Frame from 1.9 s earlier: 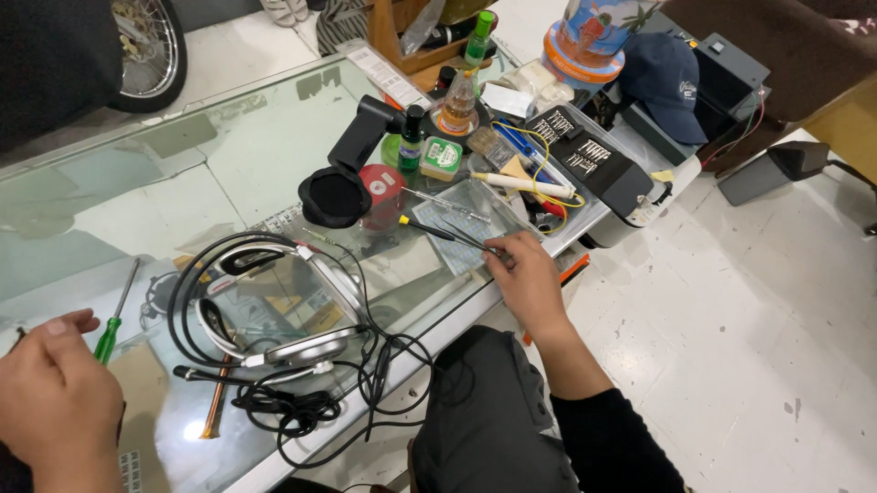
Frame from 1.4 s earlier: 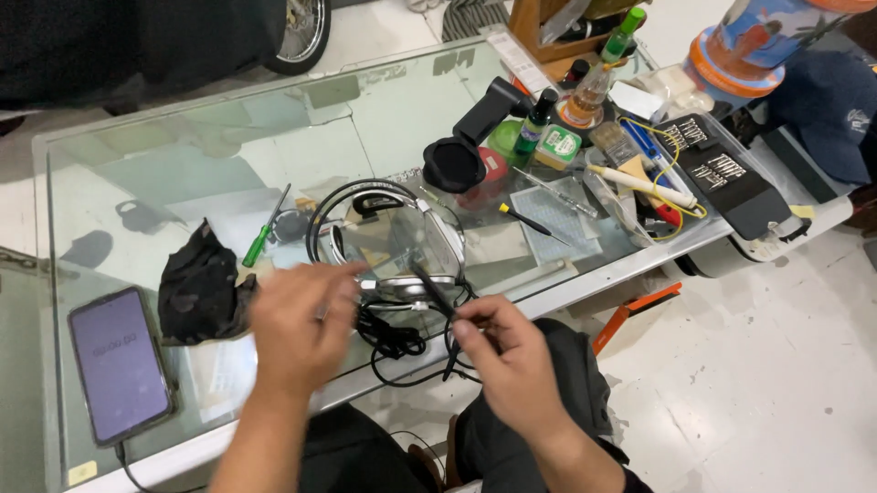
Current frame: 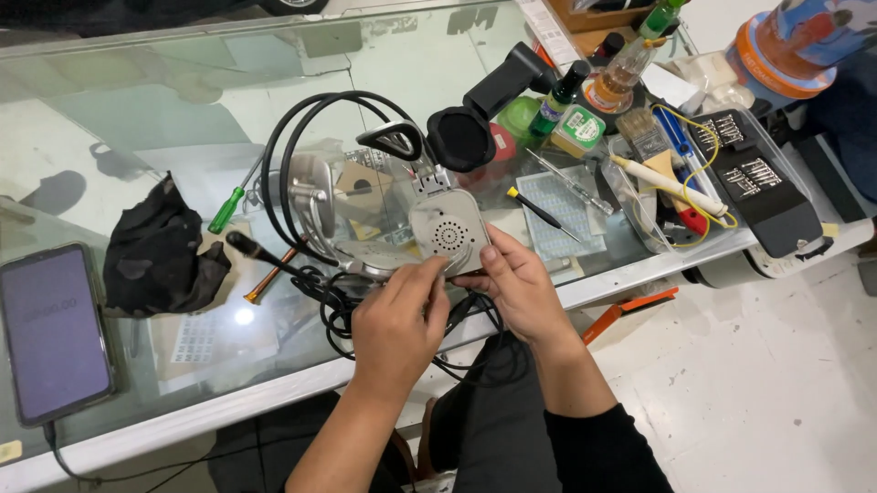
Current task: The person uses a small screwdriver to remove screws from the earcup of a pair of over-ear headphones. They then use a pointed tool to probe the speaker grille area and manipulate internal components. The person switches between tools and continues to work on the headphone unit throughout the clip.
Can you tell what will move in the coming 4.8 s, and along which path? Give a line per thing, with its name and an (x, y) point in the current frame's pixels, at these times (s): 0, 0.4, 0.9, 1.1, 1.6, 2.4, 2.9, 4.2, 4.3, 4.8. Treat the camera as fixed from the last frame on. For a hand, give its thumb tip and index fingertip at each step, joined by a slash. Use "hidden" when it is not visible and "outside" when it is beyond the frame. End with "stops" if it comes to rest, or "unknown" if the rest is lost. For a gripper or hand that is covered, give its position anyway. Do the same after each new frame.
silver over-ear headphones with cable: (377, 199) (375, 203) (375, 206) (374, 205) (374, 205) (370, 207) (374, 203) (395, 186) (416, 182) (432, 181)
metal tweezers: (454, 266) (452, 261) (451, 261) (452, 260) (451, 259) (449, 261) (451, 260) (447, 262) (443, 264) (426, 265)
left hand: (439, 277)/(448, 260) (440, 274)/(450, 258) (439, 274)/(447, 255) (439, 275)/(448, 257) (438, 276)/(448, 257) (433, 281)/(444, 258) (432, 282)/(444, 260) (442, 273)/(445, 258) (438, 279)/(441, 262) (423, 282)/(419, 249)
right hand: (486, 247)/(472, 219) (486, 251)/(475, 219) (484, 255)/(475, 220) (484, 254)/(476, 221) (480, 255)/(474, 219) (477, 257)/(473, 220) (472, 259)/(474, 220) (468, 260)/(485, 197) (475, 262)/(481, 210) (490, 251)/(478, 213)

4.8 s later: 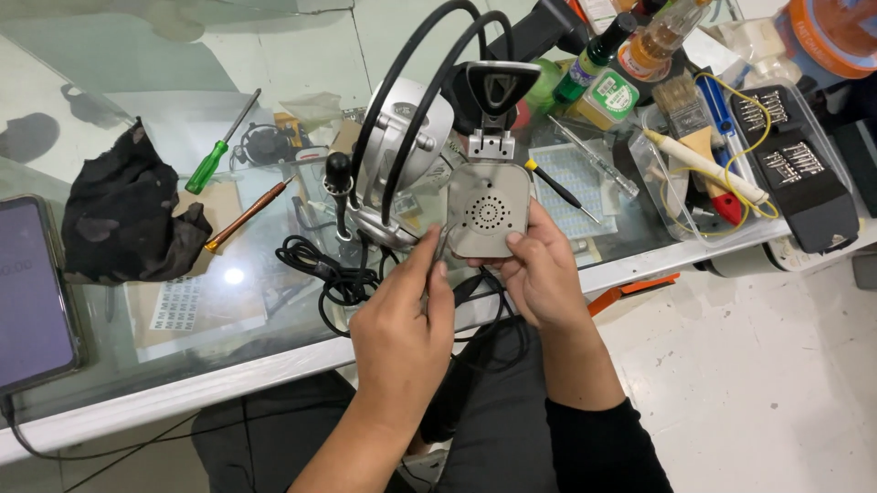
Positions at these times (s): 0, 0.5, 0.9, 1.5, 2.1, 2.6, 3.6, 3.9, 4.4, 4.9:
silver over-ear headphones with cable: (445, 151) (446, 156) (431, 154) (485, 150) (449, 153) (459, 162) (441, 175) (439, 170) (433, 178) (445, 188)
metal tweezers: (440, 249) (391, 234) (353, 223) (298, 206) (332, 194) stops
clear-handled tester screwdriver: (595, 157) (595, 157) (595, 157) (595, 157) (595, 157) (595, 157) (480, 281) (469, 273) (482, 269) (503, 261)
left hand: (436, 269)/(433, 231) (433, 275)/(454, 241) (436, 273)/(461, 243) (295, 216)/(295, 193) (535, 274)/(536, 256) (651, 189)/(641, 184) (460, 309)/(463, 285) (454, 302)/(452, 278) (459, 295)/(459, 278) (471, 270)/(469, 288)
right hand: (508, 234)/(496, 191) (512, 241)/(501, 199) (507, 239)/(502, 192) (543, 228)/(528, 185) (524, 229)/(510, 183) (519, 226)/(505, 191) (560, 212)/(517, 194) (561, 215)/(519, 195) (553, 222)/(540, 187) (554, 225)/(512, 195)

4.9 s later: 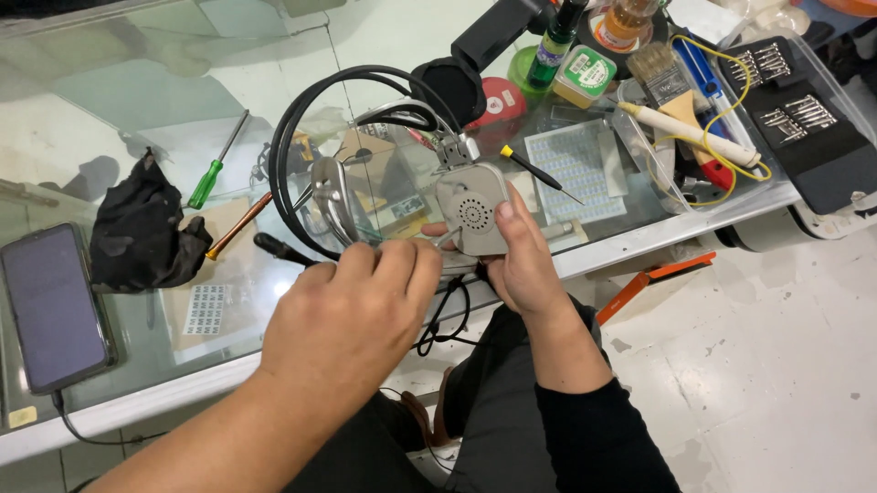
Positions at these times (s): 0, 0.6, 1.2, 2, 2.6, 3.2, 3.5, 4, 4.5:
silver over-ear headphones with cable: (391, 178) (399, 198) (445, 164) (470, 174) (413, 172) (446, 145) (438, 144) (403, 167) (393, 166)
clear-handled tester screwdriver: (438, 241) (418, 257) (317, 294) (364, 187) stops
copper precision screwdriver: (241, 225) (241, 225) (241, 225) (262, 200) (478, 260) (514, 218) (490, 244) (462, 238) (458, 242)
left hand: (401, 251)/(402, 268) (412, 270)/(393, 285) (287, 315)/(317, 297) (264, 226)/(249, 198) (438, 289)/(440, 269) (505, 233)/(506, 217) (473, 264)/(485, 249) (442, 254)/(458, 245) (431, 253)/(431, 249)
right hand: (498, 203)/(463, 179) (501, 227)/(474, 189) (558, 192)/(510, 170) (568, 190)/(500, 177) (521, 199)/(494, 181) (564, 208)/(526, 170) (590, 207)/(526, 174) (543, 215)/(510, 179) (522, 211)/(486, 189)

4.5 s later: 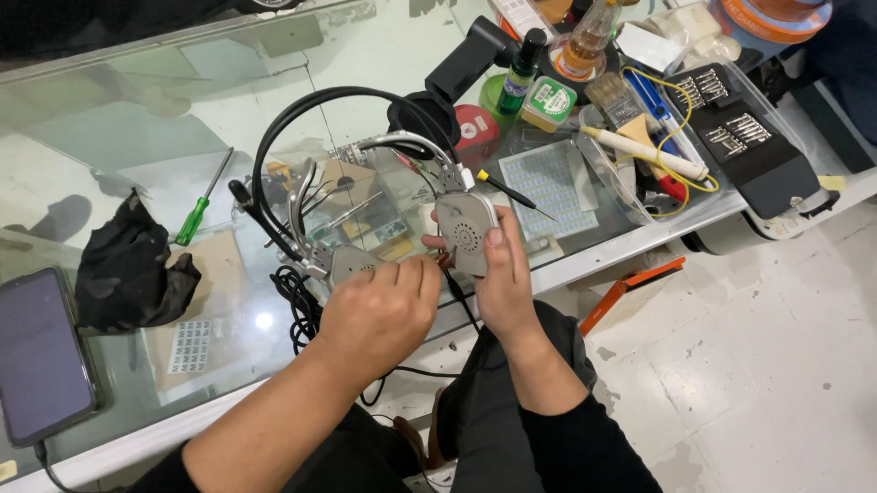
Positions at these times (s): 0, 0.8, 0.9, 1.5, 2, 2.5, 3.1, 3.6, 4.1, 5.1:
silver over-ear headphones with cable: (377, 194) (379, 198) (382, 200) (375, 204) (389, 197) (395, 203) (392, 204) (392, 204) (382, 207) (386, 212)
left hand: (417, 274)/(417, 270) (433, 269)/(422, 269) (436, 269)/(425, 275) (435, 271)/(419, 255) (431, 254)/(432, 262) (419, 259)/(417, 288) (424, 265)/(419, 274) (432, 264)/(419, 262) (413, 262)/(415, 249) (415, 293)/(422, 257)
right hand: (499, 231)/(464, 211) (502, 228)/(471, 214) (501, 231)/(470, 219) (499, 232)/(474, 217) (514, 224)/(484, 200) (508, 224)/(466, 196) (506, 228)/(468, 195) (511, 223)/(478, 190) (499, 230)/(472, 198) (500, 217)/(449, 200)

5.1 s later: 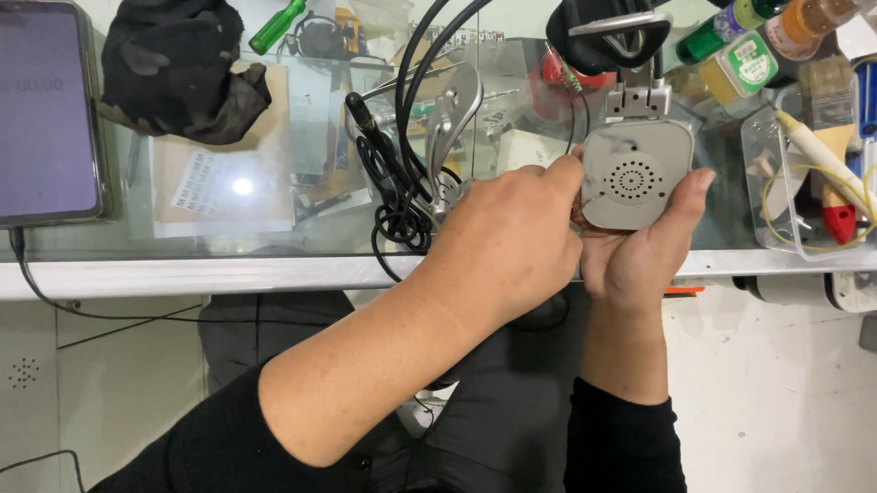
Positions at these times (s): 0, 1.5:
silver over-ear headphones with cable: (541, 116) (575, 109)
left hand: (552, 230)/(565, 189) (586, 299)/(559, 306)
right hand: (710, 179)/(626, 132) (688, 169)/(649, 140)

